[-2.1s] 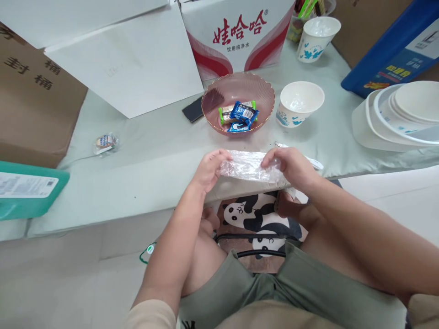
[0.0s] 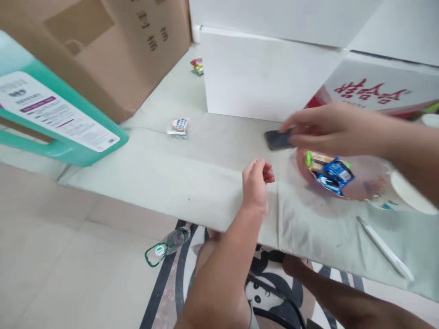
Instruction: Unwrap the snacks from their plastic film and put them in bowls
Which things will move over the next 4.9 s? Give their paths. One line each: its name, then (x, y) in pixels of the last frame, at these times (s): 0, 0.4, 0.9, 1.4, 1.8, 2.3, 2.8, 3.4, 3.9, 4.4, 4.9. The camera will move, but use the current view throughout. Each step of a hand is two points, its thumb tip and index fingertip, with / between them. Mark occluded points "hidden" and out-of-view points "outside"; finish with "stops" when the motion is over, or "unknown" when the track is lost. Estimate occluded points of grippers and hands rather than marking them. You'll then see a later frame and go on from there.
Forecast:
green-edged snack in clear film: (179, 127) (179, 131) (286, 183) (337, 214) (345, 220) (344, 220) (341, 219) (355, 226) (324, 215) (333, 220) (343, 221)
white craft knife: (386, 249) (386, 249) (386, 249) (379, 233) (399, 252) (360, 233) (380, 256) (415, 245) stops
left hand: (264, 161)/(266, 170) (213, 161)/(220, 170) (251, 163)/(254, 171) (347, 221)/(326, 196) (341, 224)/(335, 197) (340, 220)/(332, 205) (333, 215)/(329, 201) (348, 209)/(340, 211) (305, 203)/(306, 195) (284, 202)/(286, 188) (314, 215)/(314, 218)
right hand: (267, 147)/(260, 142) (187, 143)/(179, 128) (292, 188)/(278, 175) (385, 239)/(382, 229) (415, 247)/(398, 243) (371, 235)/(352, 223) (391, 258)/(372, 248) (380, 234)/(372, 222) (342, 236)/(332, 222) (381, 243)/(373, 243) (363, 239)/(354, 234)

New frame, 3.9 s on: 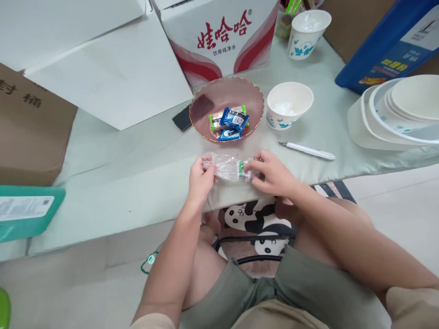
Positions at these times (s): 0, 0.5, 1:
left hand: (214, 167)/(212, 160) (200, 175)/(198, 164) (214, 175)/(219, 176)
right hand: (252, 177)/(243, 170) (281, 165)/(278, 168) (258, 172)/(255, 171)

